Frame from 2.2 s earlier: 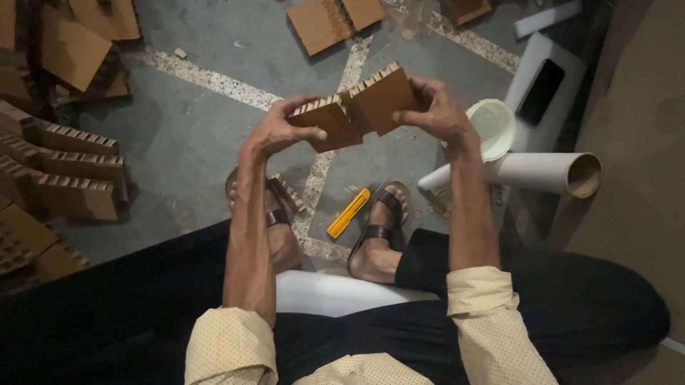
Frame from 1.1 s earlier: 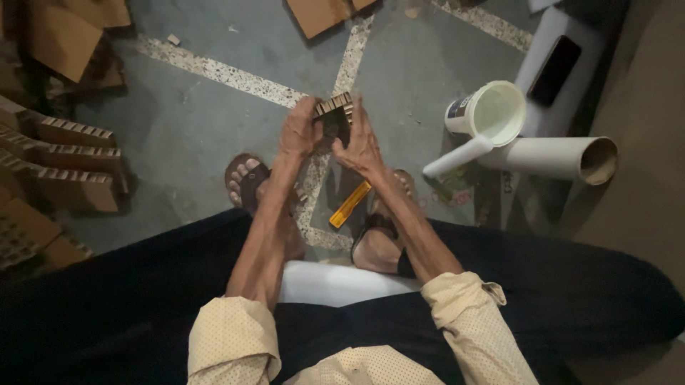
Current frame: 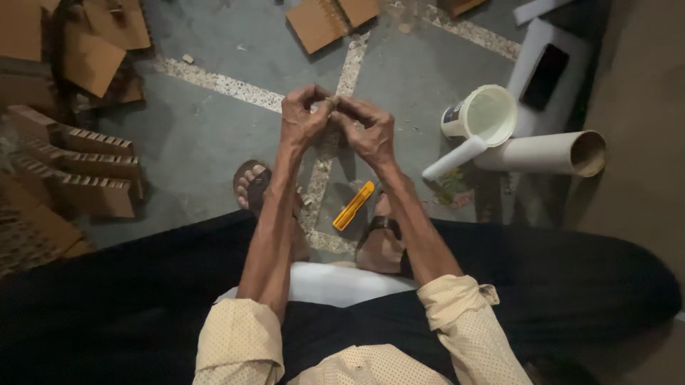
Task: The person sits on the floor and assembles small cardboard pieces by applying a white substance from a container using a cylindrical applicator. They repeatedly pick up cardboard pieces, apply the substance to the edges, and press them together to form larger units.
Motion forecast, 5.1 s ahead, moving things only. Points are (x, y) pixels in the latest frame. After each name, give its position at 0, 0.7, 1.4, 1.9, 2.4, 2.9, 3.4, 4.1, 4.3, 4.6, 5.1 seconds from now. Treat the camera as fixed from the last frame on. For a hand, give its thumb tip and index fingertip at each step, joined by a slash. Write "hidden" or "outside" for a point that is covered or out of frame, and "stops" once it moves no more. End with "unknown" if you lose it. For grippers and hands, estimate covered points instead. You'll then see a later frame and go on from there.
folded honeycomb cardboard piece: (334, 111) (334, 111) (336, 115) (334, 109) (343, 107) (338, 97) hidden hidden hidden hidden hidden
folded honeycomb cardboard piece: (331, 19) (331, 19) (331, 19) (331, 19) (331, 19) (331, 19) outside (339, 52) (341, 66) (341, 68) (347, 65)
thin rubber band: (333, 103) (336, 78) (329, 140) (331, 135) (343, 111) (337, 95) hidden hidden hidden hidden hidden
left hand: (334, 99)/(331, 97) (281, 97)/(305, 77) (302, 129)/(313, 100) (310, 120)/(310, 101) (340, 109)/(331, 92) (329, 103)/(315, 76) (314, 28)/outside (318, 58)/(320, 42) (339, 58)/(329, 43) (345, 74)/(326, 56) (352, 72)/(333, 51)
right hand: (338, 115)/(341, 97) (374, 119)/(367, 83) (348, 148)/(353, 91) (350, 142)/(353, 114) (348, 113)/(355, 109) (347, 110)/(353, 108) (432, 39)/(440, 20) (344, 75)/(349, 77) (342, 85)/(347, 73) (377, 153)/(385, 151) (436, 170)/(446, 177)

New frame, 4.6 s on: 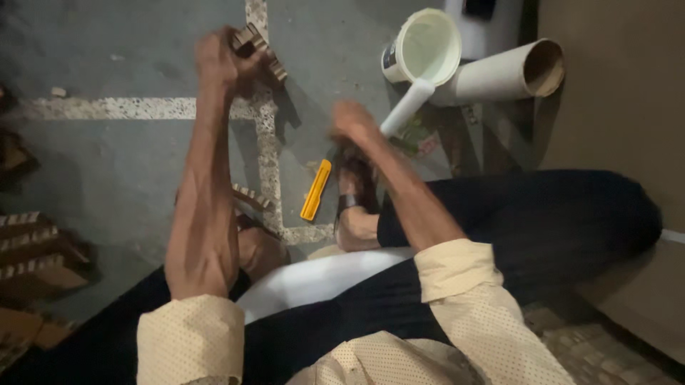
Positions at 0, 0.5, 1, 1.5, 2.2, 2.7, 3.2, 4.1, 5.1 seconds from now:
thin rubber band: hidden hidden hidden hidden hidden (334, 80) (293, 65) (254, 90) (269, 72)
left hand: (267, 57)/(241, 43) (271, 53)/(242, 36) (268, 49)/(249, 28) (278, 56)/(250, 32) (278, 58)/(250, 35) (272, 34)/outside (296, 73)/(295, 58) (221, 84)/(224, 52) (251, 70)/(244, 58)
right hand: (337, 129)/(345, 124) (406, 126)/(418, 130) (400, 126)/(413, 136) (404, 129)/(415, 138) (410, 131)/(419, 137) (334, 82)/(334, 82) (301, 76)/(300, 64) (284, 95)/(272, 40) (272, 63)/(279, 62)

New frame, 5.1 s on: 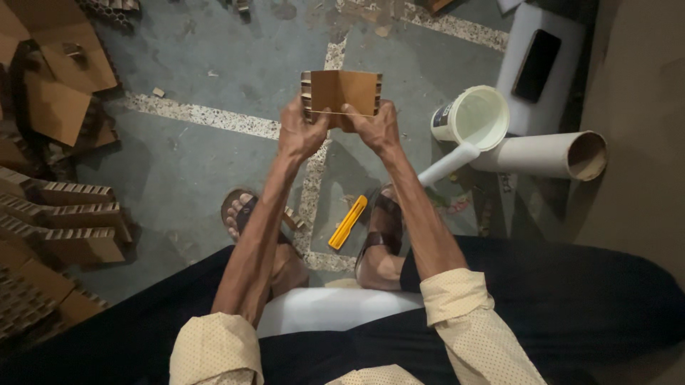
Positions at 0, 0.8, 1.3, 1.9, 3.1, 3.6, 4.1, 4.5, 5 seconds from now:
folded honeycomb cardboard piece: (341, 98) (329, 95) (388, 75) hidden hidden hidden hidden hidden hidden
grooved honeycomb cardboard piece: (56, 109) (56, 109) (56, 109) (87, 106) (355, 125) (356, 120) (376, 122) (393, 104) (403, 121)
white foam applicator stick: (448, 164) (448, 164) (448, 164) (448, 164) (469, 166) (545, 132) (498, 117) (529, 127) (521, 145)
thin rubber band: (340, 113) (330, 104) hidden hidden hidden hidden hidden hidden hidden
left hand: (326, 109)/(323, 98) (321, 105)/(313, 86) (140, 94)/(131, 101) (47, 118)/(56, 123) (326, 143)/(309, 101) (348, 140)/(384, 120) (343, 96)/(330, 77) (320, 106)/(324, 100) (334, 134)/(343, 113)
right hand: (345, 107)/(350, 106) (347, 112)/(353, 104) (388, 129)/(394, 130) (405, 131)/(405, 126) (450, 173)/(461, 153) (524, 134)/(528, 129) (478, 120)/(494, 121) (512, 126)/(523, 127) (505, 140)/(500, 140)

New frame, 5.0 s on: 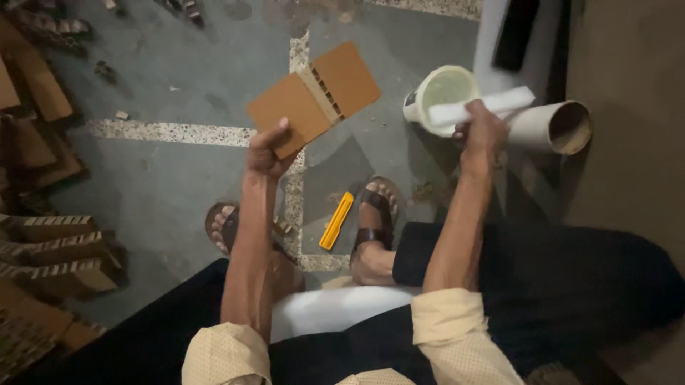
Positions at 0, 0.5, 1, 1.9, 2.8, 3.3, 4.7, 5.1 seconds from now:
grooved honeycomb cardboard piece: (314, 99) (318, 96) (306, 116) (300, 74) (291, 87) (303, 102) (313, 96) (292, 82)
white foam applicator stick: (482, 106) (381, 109) (350, 65) (395, 89) (482, 92) (463, 84) (441, 75) (341, 100)
left hand: (282, 121)/(292, 97) (296, 127)/(303, 100) (303, 135)/(310, 99) (278, 113)/(286, 80) (272, 109)/(275, 91) (281, 111)/(287, 96) (300, 109)/(302, 93) (284, 96)/(285, 81)
right hand: (471, 102)/(467, 103) (349, 117)/(362, 108) (325, 67)/(340, 59) (361, 113)/(374, 105) (467, 102)/(478, 94) (443, 94)/(457, 82) (423, 94)/(422, 91) (334, 118)/(326, 110)

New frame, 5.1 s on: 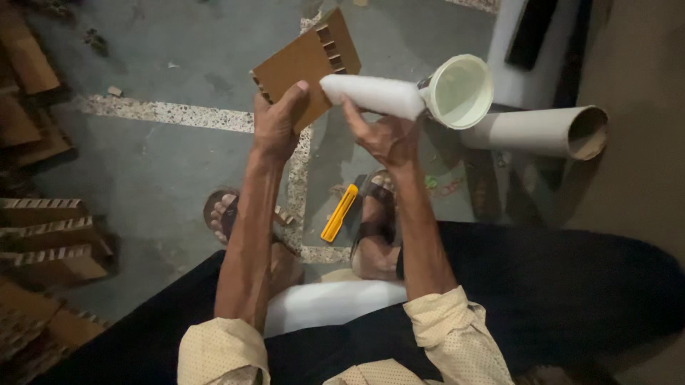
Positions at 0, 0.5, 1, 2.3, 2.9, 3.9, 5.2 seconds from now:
grooved honeycomb cardboard piece: (308, 71) (312, 87) (308, 66) (322, 43) stops
grooved honeycomb cardboard piece: hidden hidden (31, 16) (31, 16) (31, 16) (61, 16) (251, 69)
grooved honeycomb cardboard piece: hidden hidden hidden hidden hidden (8, 70) (116, 100)
white foam applicator stick: (372, 95) (362, 47) (377, 83) (515, 70) (484, 83) (515, 63) (525, 57)
left hand: (301, 85)/(302, 69) (316, 90)/(320, 80) (309, 77)/(312, 65) outside/(38, 95) outside/(33, 77) (86, 59)/(97, 59) (238, 86)/(229, 76)
right hand: (351, 112)/(345, 103) (340, 53)/(336, 43) (357, 98)/(368, 87) (478, 72)/(494, 70) (465, 92)/(486, 83) (491, 83)/(502, 81) (515, 59)/(512, 66)

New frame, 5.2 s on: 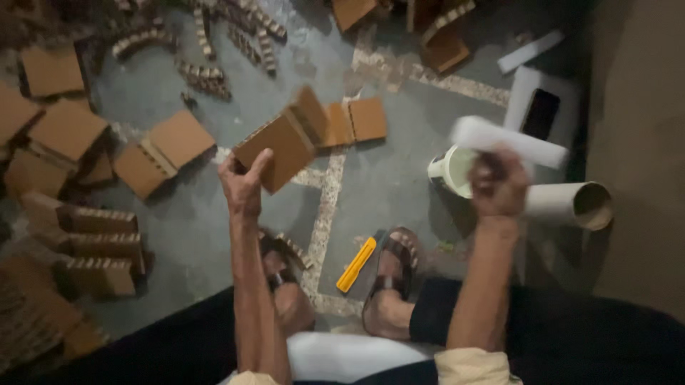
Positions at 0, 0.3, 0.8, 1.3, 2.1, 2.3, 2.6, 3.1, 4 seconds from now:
grooved honeycomb cardboard piece: (280, 141) (317, 137) (331, 151) (326, 144) (323, 128) (323, 142) (328, 144) (320, 119) (318, 109)
white foam applicator stick: (510, 142) (421, 152) (406, 138) (409, 129) (412, 158) (403, 159) (387, 115) (382, 132) (409, 120)
left hand: (267, 151)/(260, 143) (282, 148)/(284, 134) (320, 174)/(325, 142) (316, 172)/(319, 137) (321, 147)/(321, 123) (325, 154)/(317, 120) (338, 161)/(334, 137) (318, 138)/(313, 119) (320, 133)/(318, 108)
right hand: (501, 143)/(499, 149) (387, 162)/(394, 148) (381, 146)/(379, 138) (378, 140)/(390, 132) (373, 168)/(378, 153) (380, 165)/(372, 152) (379, 126)/(372, 111) (361, 140)/(368, 133) (371, 131)/(387, 124)

